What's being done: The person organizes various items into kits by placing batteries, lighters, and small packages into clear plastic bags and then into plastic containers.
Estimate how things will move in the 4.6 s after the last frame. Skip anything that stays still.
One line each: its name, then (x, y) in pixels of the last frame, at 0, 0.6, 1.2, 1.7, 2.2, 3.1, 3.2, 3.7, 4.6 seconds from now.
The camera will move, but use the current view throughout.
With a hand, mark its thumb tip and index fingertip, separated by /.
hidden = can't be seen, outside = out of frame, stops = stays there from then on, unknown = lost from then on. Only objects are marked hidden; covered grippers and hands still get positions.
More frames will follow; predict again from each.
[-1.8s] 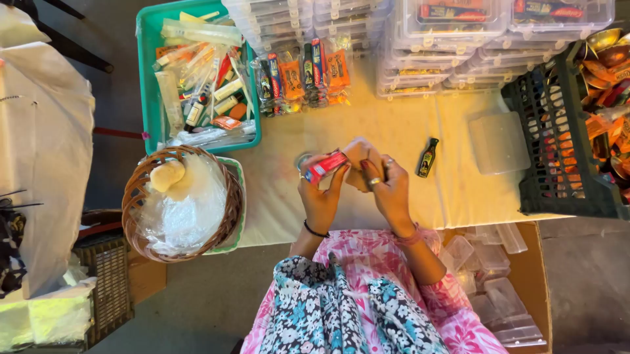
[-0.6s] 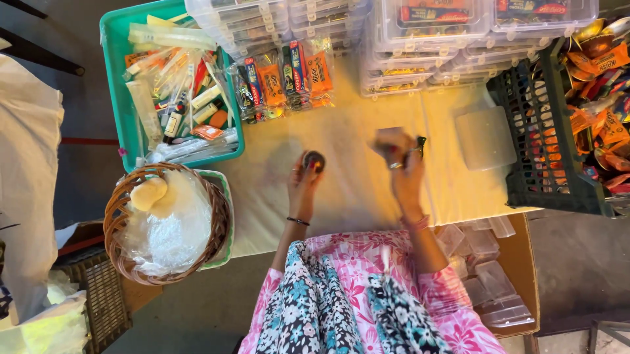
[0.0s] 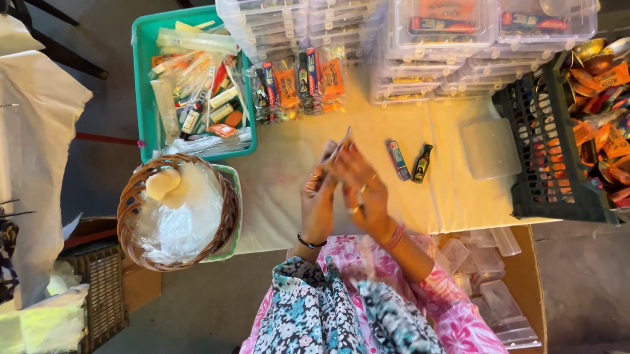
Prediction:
brown cloth: (342, 149) (336, 159) (345, 160) (339, 154) (331, 163) (327, 161) (335, 159) (328, 163) (331, 163)
small round metal bowl: (331, 162) (335, 170) (339, 177) (334, 176) (321, 176) (323, 178) (327, 175) (322, 176) (329, 180)
left hand: (335, 172)/(334, 150) (340, 182)/(329, 160) (351, 188)/(338, 155) (346, 184)/(326, 163) (339, 185)/(323, 162) (336, 180)/(321, 164) (339, 181)/(321, 168) (343, 185)/(321, 161) (342, 185)/(328, 163)
right hand: (346, 180)/(338, 157) (355, 174)/(342, 162) (362, 177)/(352, 167) (351, 178)/(346, 168) (331, 186)/(335, 174) (334, 185)/(336, 175) (342, 177)/(344, 167) (337, 179)/(338, 169) (346, 170)/(346, 164)

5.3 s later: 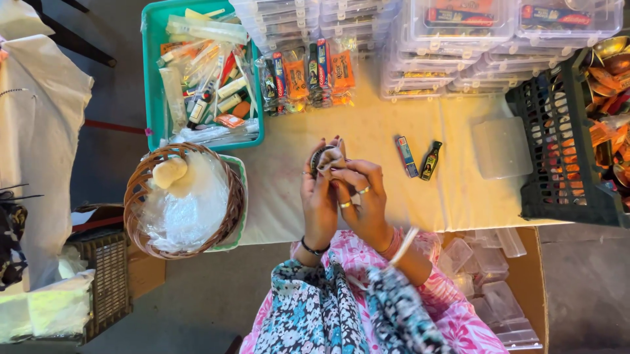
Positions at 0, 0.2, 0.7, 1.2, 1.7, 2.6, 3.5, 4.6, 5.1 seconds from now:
brown cloth: (332, 156) (349, 148) (328, 160) (338, 133) (328, 144) (342, 141) (339, 170) (445, 175) (445, 175)
small round metal bowl: (324, 162) (324, 167) (328, 159) (340, 158) (325, 149) (339, 160) (325, 146) (369, 159) (367, 167)
left hand: (321, 168)/(321, 143) (309, 172)/(310, 151) (325, 160)/(330, 152) (318, 137)/(343, 135) (304, 132)/(321, 143) (325, 139)/(344, 148) (321, 136)/(324, 141) (238, 171)/(227, 158) (209, 180)/(203, 190)
right hand: (343, 174)/(344, 168) (354, 167)/(353, 161) (334, 182)/(329, 175) (349, 148)/(341, 140) (337, 163)/(329, 151) (348, 155)/(341, 141) (350, 167)/(343, 170) (366, 162)/(367, 151) (366, 171)/(365, 158)

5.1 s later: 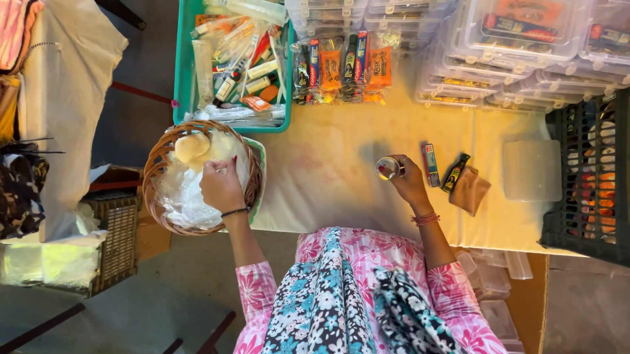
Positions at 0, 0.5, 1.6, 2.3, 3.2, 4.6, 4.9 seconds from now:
small dark green bottle-shaped pack: (454, 173) (454, 173) (454, 173) (454, 173) (449, 151) (403, 163) (380, 170)
small round metal bowl: (388, 168) (384, 178) hidden hidden (420, 169) stops
small clear plastic bag: (220, 167) (346, 137) (356, 167) (380, 149) (374, 164) (373, 176) (380, 187)
left hand: (228, 158)/(221, 167) (340, 149)/(350, 141) (350, 158)/(346, 158) (357, 156)/(368, 153) (365, 171)/(364, 165) (369, 178)/(375, 170) (379, 192)/(385, 183)
right hand: (386, 172)/(388, 159) (390, 181)/(373, 163) (397, 153)/(406, 144) (404, 148)/(401, 139) (456, 143)/(501, 131) (397, 162)/(424, 145) (389, 161)/(413, 149)

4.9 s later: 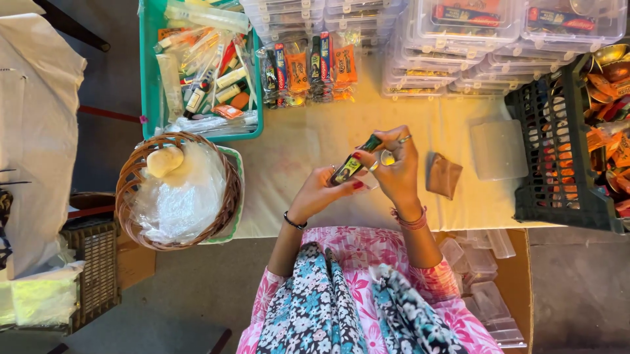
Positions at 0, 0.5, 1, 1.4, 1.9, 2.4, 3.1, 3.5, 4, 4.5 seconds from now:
small red and blue toothpaste box: (409, 151) (409, 151) (409, 151) (409, 151) (409, 151) (409, 151) (409, 151) (428, 144) (427, 128) (424, 123)
small dark green bottle-shaped pack: (353, 162) (335, 199) (340, 185) (342, 155) (340, 152) (331, 192) (323, 178) (323, 177) (328, 175) (329, 173)
small clear plastic bag: (356, 179) (348, 189) (354, 186) (349, 166) (346, 162) (344, 190) (336, 164) (339, 166) (345, 165) (349, 164)
left hand: (355, 184)/(361, 175) (342, 171)/(352, 165) (335, 177)/(354, 166) (332, 179)/(336, 155) (312, 168)/(335, 155) (333, 180)/(351, 184) (334, 171)/(342, 168) (340, 176)/(341, 173) (345, 180)/(344, 178) (344, 181)/(342, 177)
right hand: (361, 153)/(382, 138) (350, 170)/(348, 162) (364, 156)/(362, 158) (378, 146)/(375, 146) (371, 153)/(367, 147) (360, 170)/(353, 164) (408, 159)/(420, 154) (424, 153)/(422, 149) (426, 132)/(408, 125) (416, 138)/(423, 120)

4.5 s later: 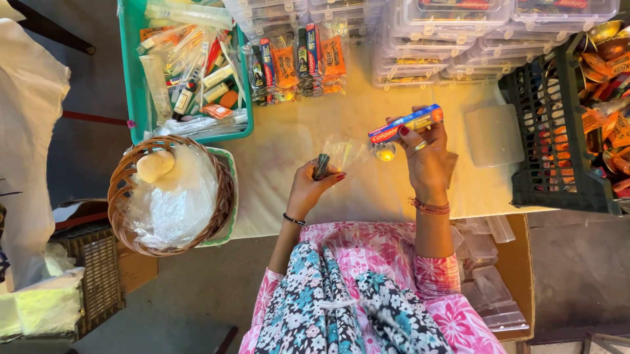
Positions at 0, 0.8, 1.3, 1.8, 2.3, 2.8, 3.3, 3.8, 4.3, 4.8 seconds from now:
small red and blue toothpaste box: (405, 125) (374, 145) (356, 163) (344, 178) (329, 182) (328, 183) (326, 184) (326, 188) (331, 178) (327, 176)
small dark green bottle-shaped pack: (321, 168) (325, 171) (328, 187) (325, 185) (314, 182) (319, 172) (315, 175) (314, 180) (319, 170) (315, 169)
small round metal bowl: (385, 150) (385, 150) (385, 150) (385, 150) (385, 150) (375, 127) (352, 164) (347, 184) (344, 179) (338, 177)
small clear plastic bag: (341, 158) (343, 175) (346, 178) (342, 177) (327, 173) (333, 172) (330, 175) (332, 180) (333, 175) (329, 172)
left hand: (337, 176)/(334, 172) (333, 178)/(340, 170) (335, 178)/(344, 177) (330, 171)/(343, 169) (330, 174)/(333, 166) (338, 181)/(332, 169) (332, 180)/(328, 173) (329, 184)/(332, 170) (325, 169)/(332, 163) (325, 168)/(332, 158)
right hand: (407, 129)/(413, 110) (369, 154)/(382, 111) (365, 152)/(373, 133) (352, 160)/(363, 143) (394, 131)/(392, 130) (381, 130)/(385, 116) (358, 161)/(352, 146) (360, 171)/(354, 168) (351, 181)/(350, 174) (357, 177)/(350, 171)

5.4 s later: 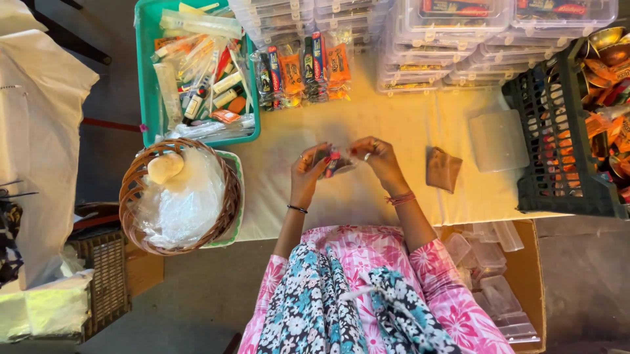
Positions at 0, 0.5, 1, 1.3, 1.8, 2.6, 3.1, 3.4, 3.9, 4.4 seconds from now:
small red and blue toothpaste box: (332, 162) (335, 160) (335, 164) (333, 169) (337, 161) (279, 104) (269, 67) hidden hidden hidden
small dark green bottle-shaped pack: (322, 160) (324, 163) (323, 166) (319, 171) (325, 164) (267, 104) hidden hidden hidden hidden
small round metal bowl: (345, 164) (354, 164) (354, 171) (353, 180) (353, 164) (301, 111) (287, 77) (288, 62) stops
small clear plastic bag: (336, 161) (341, 160) (338, 162) (338, 167) (339, 162) (287, 103) (282, 75) (279, 62) stops
left hand: (326, 159)/(325, 145) (310, 161)/(315, 156) (308, 154)/(307, 143) (300, 153)/(301, 142) (312, 160)/(313, 149) (254, 76)/(258, 79) (249, 44)/(244, 43) (282, 48)/(267, 30) (286, 56)/(278, 40) (320, 183)/(308, 163)
right hand: (357, 151)/(356, 146) (361, 157)/(359, 153) (359, 150)/(369, 138) (367, 152)/(358, 149) (360, 151)/(356, 139) (377, 134)/(370, 130) (379, 152)/(374, 149) (374, 153)/(369, 144) (365, 163)/(365, 154) (388, 152)/(388, 144)

